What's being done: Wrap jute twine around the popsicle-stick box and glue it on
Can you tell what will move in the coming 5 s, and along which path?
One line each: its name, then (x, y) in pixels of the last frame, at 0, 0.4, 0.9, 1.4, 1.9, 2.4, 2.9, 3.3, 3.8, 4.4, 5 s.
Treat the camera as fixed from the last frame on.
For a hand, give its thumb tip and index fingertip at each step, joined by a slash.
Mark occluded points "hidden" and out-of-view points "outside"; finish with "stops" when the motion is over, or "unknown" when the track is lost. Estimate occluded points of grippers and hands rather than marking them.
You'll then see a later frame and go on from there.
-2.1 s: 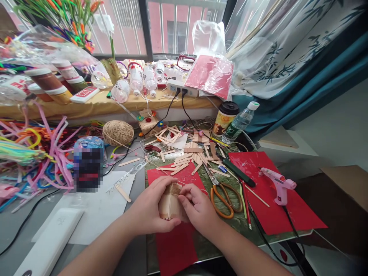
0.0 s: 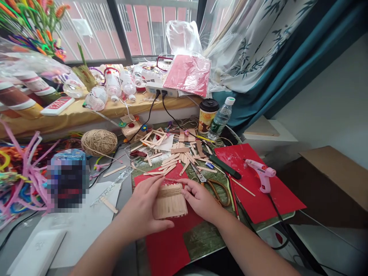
popsicle-stick box: (170, 202) (178, 199) (178, 200) (177, 197) (175, 201) (172, 201) (174, 203) (172, 205) (170, 206) (172, 206) (177, 201)
left hand: (170, 220)/(168, 181) (181, 213)/(181, 182) (181, 213)/(181, 182) (182, 213)/(169, 179) (185, 225)/(174, 179) (180, 218)/(174, 179) (172, 225)/(171, 184) (169, 223)/(171, 190) (160, 224)/(163, 196) (167, 223)/(173, 185) (183, 218)/(174, 178)
right hand: (181, 189)/(176, 181) (182, 187)/(178, 180) (181, 185)/(178, 181) (186, 188)/(185, 185) (182, 189)/(181, 185) (181, 189)/(180, 183) (177, 192)/(179, 195) (175, 198)/(173, 202) (183, 196)/(183, 200) (182, 195)/(178, 184) (185, 193)/(183, 181)

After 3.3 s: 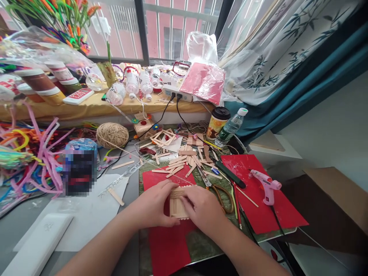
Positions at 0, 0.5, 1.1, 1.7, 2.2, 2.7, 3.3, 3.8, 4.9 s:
popsicle-stick box: (180, 204) (178, 205) (180, 205) (185, 201) (185, 198) (188, 205) (186, 210) stops
left hand: (176, 221)/(180, 189) (167, 222)/(171, 195) (174, 221)/(182, 184) (189, 218)/(185, 178) (181, 220)/(180, 176) (186, 234)/(184, 185) (183, 205)/(186, 189) (182, 202)/(186, 189) (180, 203)/(185, 192)
right hand: (183, 198)/(181, 202) (191, 197)/(191, 201) (190, 196)/(186, 185) (194, 194)/(191, 183) (198, 194)/(196, 195) (196, 195)/(190, 182) (194, 202)/(186, 189) stops

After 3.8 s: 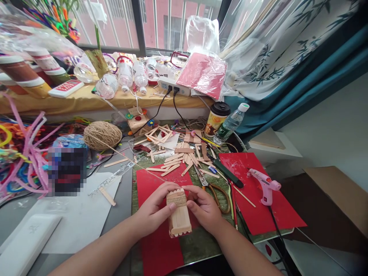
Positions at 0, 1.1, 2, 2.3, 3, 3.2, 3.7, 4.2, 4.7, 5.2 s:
popsicle-stick box: (179, 212) (177, 215) (172, 212) (170, 210) (169, 210) (169, 209) (169, 209) (175, 208) (178, 210) (176, 206)
left hand: (175, 204)/(180, 190) (172, 206)/(178, 193) (166, 233)/(163, 191) (157, 231)/(159, 197) (156, 229)/(163, 192) (156, 229)/(163, 192) (155, 226)/(165, 186) (183, 229)/(187, 191) (187, 226)/(187, 189) (181, 226)/(170, 182)
right hand: (187, 203)/(181, 190) (186, 204)/(181, 191) (181, 206)/(176, 204) (187, 207)/(179, 202) (189, 203)/(187, 206) (189, 200)/(186, 204) (188, 200)/(180, 187) (188, 200)/(182, 188) (189, 200)/(184, 193) (197, 200)/(196, 205)

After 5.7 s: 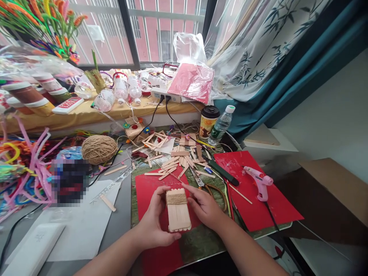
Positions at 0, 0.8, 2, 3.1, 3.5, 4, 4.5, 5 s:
popsicle-stick box: (178, 210) (174, 210) (177, 206) (175, 207) (175, 207) (178, 206) (180, 202) (183, 210)
left hand: (179, 234)/(169, 189) (167, 225)/(168, 188) (165, 206)/(171, 196) (159, 210)/(168, 198) (160, 209)/(170, 197) (182, 226)/(180, 187) (178, 222)/(176, 184) (183, 233)/(179, 189)
right hand: (188, 199)/(181, 186) (173, 198)/(170, 194) (192, 194)/(185, 185) (190, 197)/(183, 185) (191, 197)/(183, 185) (190, 196)/(182, 185) (194, 194)/(187, 184) (192, 200)/(185, 185)

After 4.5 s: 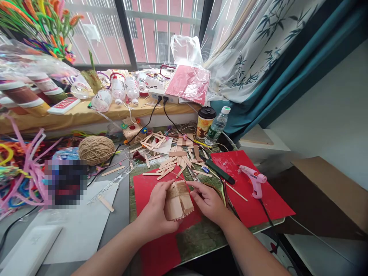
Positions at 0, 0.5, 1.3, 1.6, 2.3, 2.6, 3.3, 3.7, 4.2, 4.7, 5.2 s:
popsicle-stick box: (178, 201) (181, 208) (156, 214) (158, 208) (164, 208) (165, 206) (165, 205) (170, 207) (162, 211) (162, 207) (156, 213)
left hand: (176, 220)/(174, 184) (182, 231)/(177, 188) (143, 233)/(151, 194) (141, 226)/(149, 191) (170, 226)/(171, 187) (170, 224)/(171, 189) (166, 221)/(164, 186) (166, 230)/(161, 190) (165, 230)/(161, 184) (160, 228)/(158, 191) (157, 236)/(162, 192)
right hand: (191, 193)/(185, 183) (190, 199)/(183, 184) (166, 208)/(159, 196) (175, 203)/(169, 193) (174, 204)/(169, 192) (174, 204)/(173, 198) (175, 198)/(173, 187) (177, 197)/(175, 185) (165, 201)/(163, 189) (169, 200)/(165, 200) (157, 210)/(154, 213)

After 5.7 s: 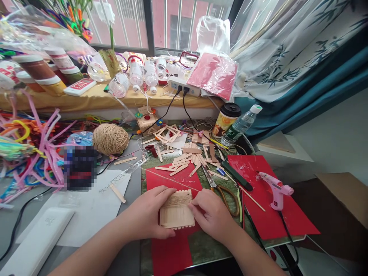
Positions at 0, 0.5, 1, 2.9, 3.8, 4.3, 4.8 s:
popsicle-stick box: (177, 210) (177, 209) (176, 209) (172, 209) (179, 206) (184, 204) (181, 203)
left hand: (171, 233)/(178, 192) (169, 230)/(176, 194) (167, 229)/(176, 194) (175, 237)/(169, 184) (173, 226)/(177, 195) (166, 222)/(172, 196) (162, 218)/(172, 189)
right hand: (191, 205)/(194, 213) (195, 202)/(199, 209) (194, 203)/(190, 187) (184, 200)/(176, 180) (180, 201)/(179, 205) (203, 198)/(203, 203) (199, 196)/(193, 179)

